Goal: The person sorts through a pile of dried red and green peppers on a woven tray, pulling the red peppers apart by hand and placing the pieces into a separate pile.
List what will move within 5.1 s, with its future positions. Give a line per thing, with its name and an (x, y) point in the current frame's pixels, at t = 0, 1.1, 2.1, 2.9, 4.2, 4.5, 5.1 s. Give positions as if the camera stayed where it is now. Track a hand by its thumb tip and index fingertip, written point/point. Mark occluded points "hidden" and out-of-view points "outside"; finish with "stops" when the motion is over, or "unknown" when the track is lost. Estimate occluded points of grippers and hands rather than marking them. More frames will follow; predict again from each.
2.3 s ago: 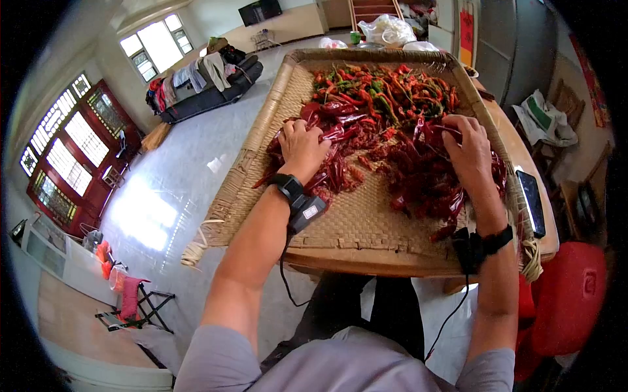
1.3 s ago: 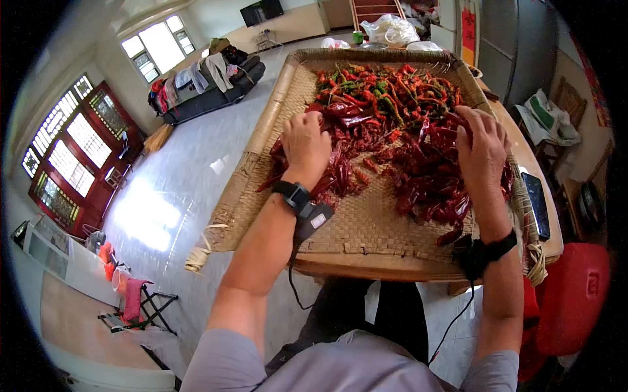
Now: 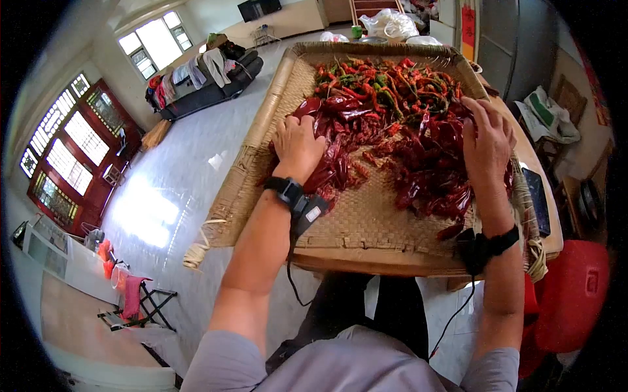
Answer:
glossy dark red dried pepper: hidden (372, 123) (385, 148) (447, 104) hidden hidden hidden
dark red dried pepper: hidden hidden hidden (373, 90) (409, 130) (405, 153) hidden
left hand: (322, 135)/(310, 123) (365, 131)/(357, 122) (382, 160)/(383, 141) (372, 95)/(367, 83) (393, 118)/(396, 117) (401, 130)/(416, 141) (413, 156)/(418, 144)
right hand: (468, 118)/(468, 97) (439, 135)/(439, 109) (459, 128)/(464, 109) (465, 114)/(462, 100) (432, 148)/(430, 110) (418, 162)/(407, 135) (460, 120)/(471, 99)

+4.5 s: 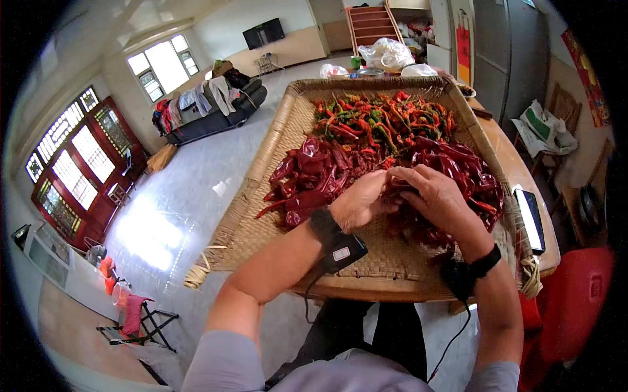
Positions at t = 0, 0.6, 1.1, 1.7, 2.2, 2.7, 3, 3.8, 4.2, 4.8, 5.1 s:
curved dark red dried pepper: hidden (411, 199) (399, 179) (429, 146) hidden hidden hidden hidden hidden hidden hidden
shiny red dried pepper: (312, 151) (312, 151) (312, 151) (312, 151) (312, 151) (310, 150) (345, 139) hidden hidden hidden hidden
wrinkled red dried pepper: hidden hidden hidden hidden hidden hidden hidden hidden hidden (343, 137) (397, 164)
left hand: (391, 166)/(406, 175) (403, 191)/(407, 178) (398, 183)/(402, 167) (348, 147)/(343, 134) (315, 161)/(299, 152) (310, 157)/(301, 160) (339, 144)/(336, 142) (350, 168)/(344, 151) (354, 171)/(347, 160) (343, 152)/(337, 145) (384, 168)/(385, 158)
right hand: (407, 196)/(395, 172) (448, 152)/(457, 131) (405, 193)/(402, 159) (440, 154)/(438, 136) (444, 161)/(447, 148) (454, 145)/(456, 138) (457, 151)/(461, 141) (450, 149)/(457, 138) (444, 164)/(449, 152) (448, 153)/(450, 141) (420, 174)/(416, 151)

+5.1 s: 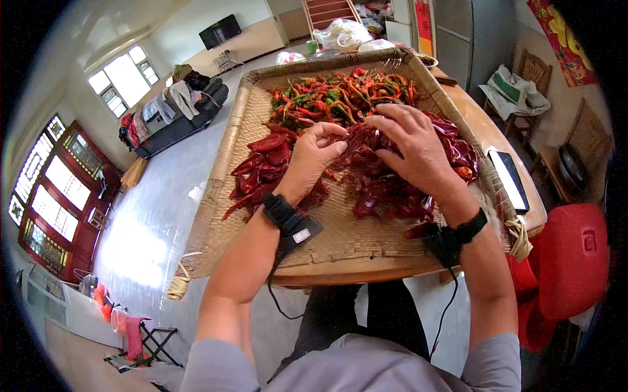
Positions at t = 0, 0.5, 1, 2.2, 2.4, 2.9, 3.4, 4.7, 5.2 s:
wrinkled red dried pepper: (355, 138) (399, 117) hidden hidden hidden hidden hidden hidden hidden
slender glossy red dried pepper: hidden (355, 147) (366, 148) (391, 126) (389, 126) (386, 127) hidden hidden hidden
thin red dried pepper: hidden hidden hidden hidden hidden hidden (334, 115) (379, 124) hidden
long pointed red dried pepper: hidden hidden hidden hidden hidden hidden hidden (314, 120) (338, 143)
broad red dried pepper: hidden hidden hidden hidden hidden hidden hidden (331, 120) (377, 138)
left hand: (343, 144)/(343, 135) (342, 145)/(345, 138) (352, 143)/(354, 140) (293, 115)/(298, 104) (296, 124)/(306, 113) (294, 131)/(298, 124) (335, 112)/(331, 110) (331, 126)/(333, 120) (339, 136)/(350, 138)
right hand: (381, 145)/(373, 122) (418, 120)/(413, 98) (376, 146)/(379, 124) (402, 127)/(409, 122) (403, 127)/(409, 118) (400, 135)/(405, 124) (388, 133)/(389, 107) (387, 129)/(386, 108) (388, 127)/(385, 114)

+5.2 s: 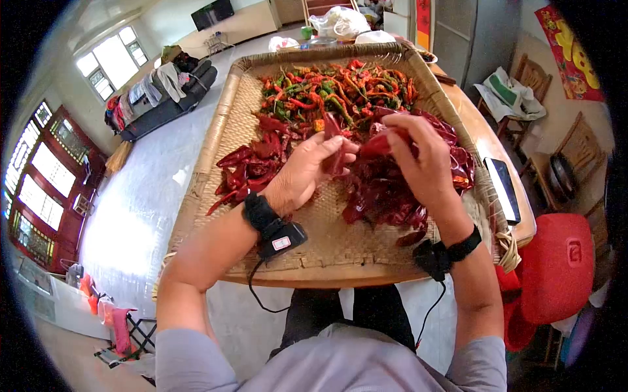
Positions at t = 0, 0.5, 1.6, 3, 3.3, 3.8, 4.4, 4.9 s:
long pointed red dried pepper: (334, 143) (364, 171) (367, 184) (367, 184) (367, 184) hidden hidden hidden
broad red dried pepper: (379, 145) (402, 136) hidden hidden hidden hidden hidden hidden
small red dried pepper: hidden hidden hidden (262, 152) (264, 154) (366, 158) hidden hidden
left hand: (336, 137)/(347, 139) (364, 186)/(371, 165) (292, 105)/(284, 96) (265, 163)/(261, 152) (271, 157)/(265, 151) (354, 160)/(355, 148) (263, 190)/(266, 176) (294, 180)/(289, 162)
right hand: (391, 134)/(389, 121) (392, 136)/(395, 112) (388, 142)/(388, 131) (431, 127)/(430, 123) (444, 115)/(447, 105) (368, 169)/(365, 138) (420, 121)/(425, 107) (431, 111)/(433, 105)

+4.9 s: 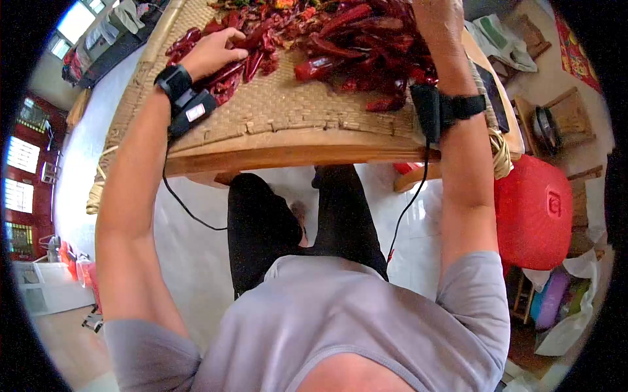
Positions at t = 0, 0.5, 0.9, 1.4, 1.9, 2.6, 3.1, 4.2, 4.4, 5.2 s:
left hand: (245, 53)/(242, 37) (246, 50)/(241, 34) (243, 52)/(240, 37) (243, 52)/(236, 37) (243, 50)/(233, 36) (240, 46)/(238, 39) (242, 46)/(240, 39) (243, 14)/(249, 11) (223, 42)/(221, 39) (221, 62)/(218, 43)

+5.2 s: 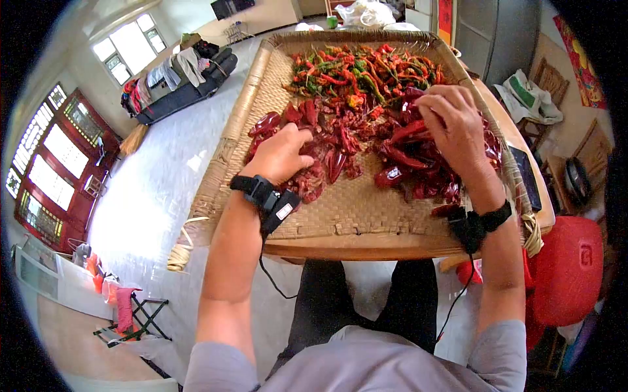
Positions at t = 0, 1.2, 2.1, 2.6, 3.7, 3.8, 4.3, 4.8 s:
wide glossy red dried pepper: hidden (318, 146) (378, 105) hidden hidden hidden hidden hidden
crumpled dark red dried pepper: hidden hidden hidden hidden (344, 142) (343, 142) (373, 137) (421, 101)
left hand: (309, 160)/(306, 140) (314, 108)/(320, 110) (343, 139)/(337, 130) (333, 154)/(322, 146) (332, 149)/(343, 133) (333, 146)/(338, 133) (366, 155)/(362, 140) (317, 121)/(315, 101)
right hand: (424, 108)/(426, 102) (424, 107)/(416, 94) (409, 120)/(395, 106) (411, 121)/(418, 102) (431, 103)/(434, 91) (430, 104)/(433, 92) (388, 142)/(386, 119) (434, 101)/(431, 89)

